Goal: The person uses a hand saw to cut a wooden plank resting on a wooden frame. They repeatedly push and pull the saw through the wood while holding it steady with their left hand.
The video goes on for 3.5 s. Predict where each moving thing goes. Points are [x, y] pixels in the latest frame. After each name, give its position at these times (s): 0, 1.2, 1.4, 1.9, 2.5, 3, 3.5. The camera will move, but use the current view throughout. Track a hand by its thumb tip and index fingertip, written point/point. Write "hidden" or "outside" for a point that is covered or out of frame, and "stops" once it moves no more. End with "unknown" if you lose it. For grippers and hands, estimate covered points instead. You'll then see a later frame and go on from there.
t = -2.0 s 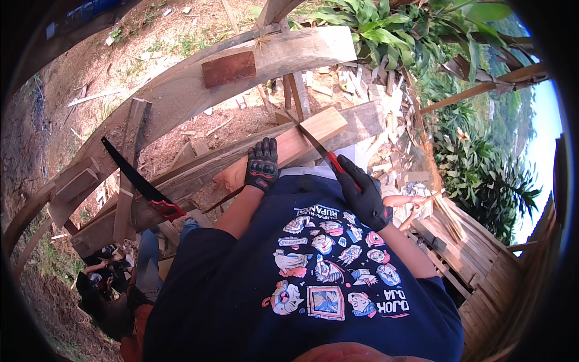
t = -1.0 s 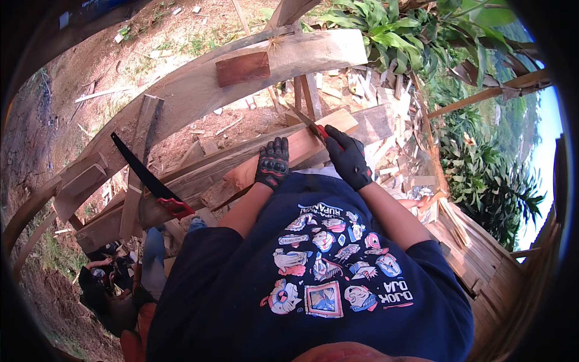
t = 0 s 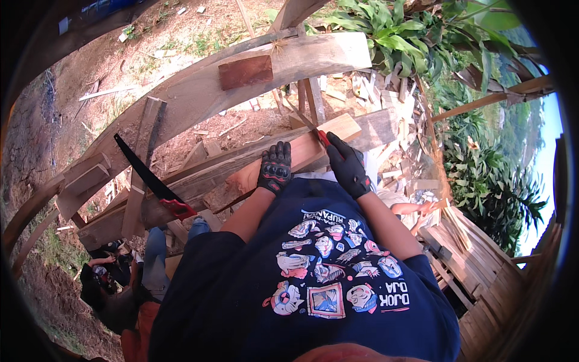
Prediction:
slim hand saw with straight red handle: [318, 130] [313, 126] [316, 129] [316, 128] [337, 163] [354, 186] [320, 137]
right hand: [330, 148]/[331, 134] [320, 142]/[320, 131] [329, 144]/[330, 133] [321, 143]/[322, 131] [347, 187]/[348, 170] [362, 217]/[365, 196] [330, 159]/[330, 144]

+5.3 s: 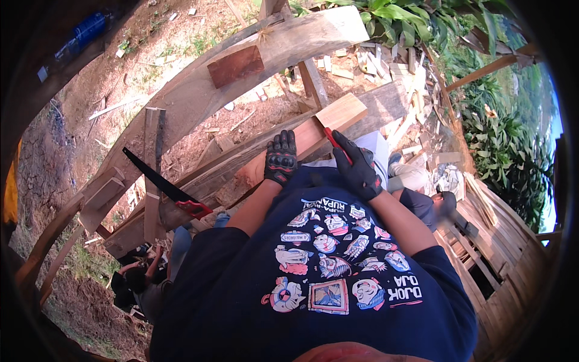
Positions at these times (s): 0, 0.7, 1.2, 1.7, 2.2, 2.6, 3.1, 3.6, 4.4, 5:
slim hand saw with straight red handle: [325, 129] [316, 115] [359, 172] [345, 146] [306, 103] [355, 158] [337, 138] [306, 102] [320, 115] [304, 98]
right hand: [338, 151]/[336, 135] [327, 131]/[327, 117] [379, 203]/[376, 180] [361, 173]/[359, 154] [313, 112]/[312, 102] [375, 192]/[373, 169] [355, 163]/[351, 145] [315, 115]/[316, 104] [333, 132]/[332, 120] [309, 104]/[309, 99]

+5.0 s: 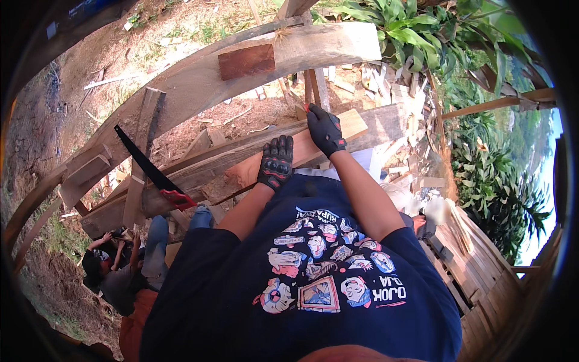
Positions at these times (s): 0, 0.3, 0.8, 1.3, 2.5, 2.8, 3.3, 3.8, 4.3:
slim hand saw with straight red handle: [307, 106] [348, 173] [325, 137] [312, 116] [320, 133] [329, 139] [387, 169] [407, 174] [375, 169]
light orange wooden plank: [300, 148] [300, 148] [298, 148] [298, 149] [293, 141] [299, 146] [301, 145] [296, 151] [291, 133]
left hand: [289, 158]/[288, 135] [289, 160]/[287, 139] [290, 159]/[287, 137] [288, 163]/[287, 140] [299, 163]/[281, 129] [298, 163]/[285, 139] [304, 161]/[289, 135] [293, 160]/[289, 144] [286, 146]/[280, 131]
right hand: [310, 113]/[311, 108] [366, 198]/[363, 179] [336, 162]/[334, 149] [320, 131]/[320, 121] [329, 155]/[331, 139] [332, 153]/[334, 136] [396, 192]/[400, 176] [408, 194]/[413, 183] [379, 198]/[386, 177]

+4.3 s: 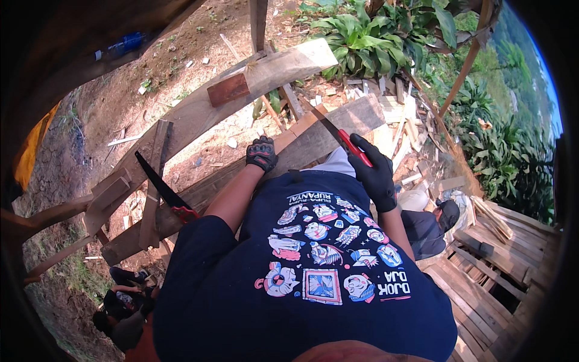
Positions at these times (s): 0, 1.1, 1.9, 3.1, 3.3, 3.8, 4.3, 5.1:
slim hand saw with straight red handle: [337, 133] [315, 145] [292, 124] [304, 136] [297, 133] [296, 130] [277, 121] [290, 121]
light orange wooden plank: [278, 144] [280, 146] [290, 149] [289, 148] [290, 149] [292, 151] [287, 154] [292, 152]
left hand: [276, 155]/[269, 144] [280, 155]/[273, 145] [288, 158]/[284, 146] [289, 159]/[282, 145] [289, 159]/[283, 147] [288, 161]/[285, 148] stops
right hand: [351, 159]/[354, 140] [335, 168]/[334, 148] [307, 125]/[309, 119] [320, 157]/[322, 138] [315, 153]/[315, 134] [309, 146]/[310, 131] [280, 124]/[284, 116] [300, 118]/[303, 110]

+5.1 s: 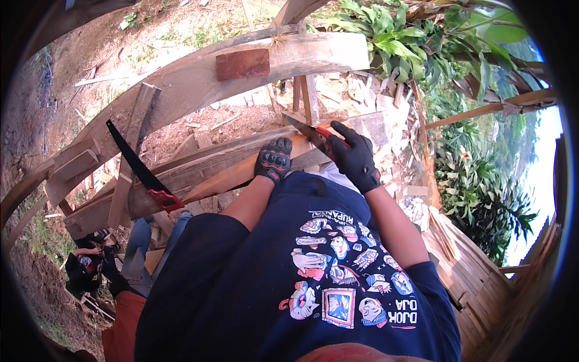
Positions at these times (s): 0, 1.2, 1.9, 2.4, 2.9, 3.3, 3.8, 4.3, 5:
slim hand saw with straight red handle: [316, 133] [329, 150] [297, 118] [309, 132] [295, 108] [310, 133] [338, 158] [314, 134] [296, 119]
right hand: [331, 137]/[333, 124] [344, 175]/[344, 156] [303, 126]/[302, 118] [317, 157]/[319, 139] [298, 112]/[296, 113] [322, 161]/[323, 140] [353, 184]/[355, 163] [329, 150]/[327, 138] [310, 126]/[308, 117]

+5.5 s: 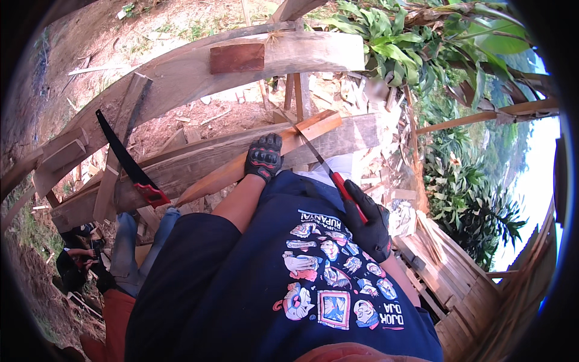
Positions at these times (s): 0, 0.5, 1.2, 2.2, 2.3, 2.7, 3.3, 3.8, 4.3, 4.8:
slim hand saw with straight red handle: [331, 173] [300, 126] [283, 110] [300, 129] [301, 129] [292, 127] [296, 123] [283, 104] [280, 108] [362, 173]
light orange wooden plank: [285, 141] [285, 143] [278, 144] [279, 142] [280, 141] [279, 146] [284, 147] [280, 143] [289, 125] [275, 129]
left hand: [281, 154]/[278, 138] [280, 156]/[277, 138] [277, 159]/[272, 138] [279, 151]/[273, 133] [279, 151]/[273, 134] [277, 159]/[272, 140] [281, 158]/[276, 139] [279, 154]/[275, 135] [272, 150]/[264, 133] [271, 144]/[261, 129]
right hand: [346, 203]/[347, 182] [316, 136]/[315, 128] [286, 121]/[284, 111] [310, 147]/[309, 131] [314, 150]/[314, 135] [301, 143]/[302, 131] [302, 143]/[303, 128] [283, 110]/[285, 117] [277, 120]/[278, 116] [354, 201]/[357, 180]

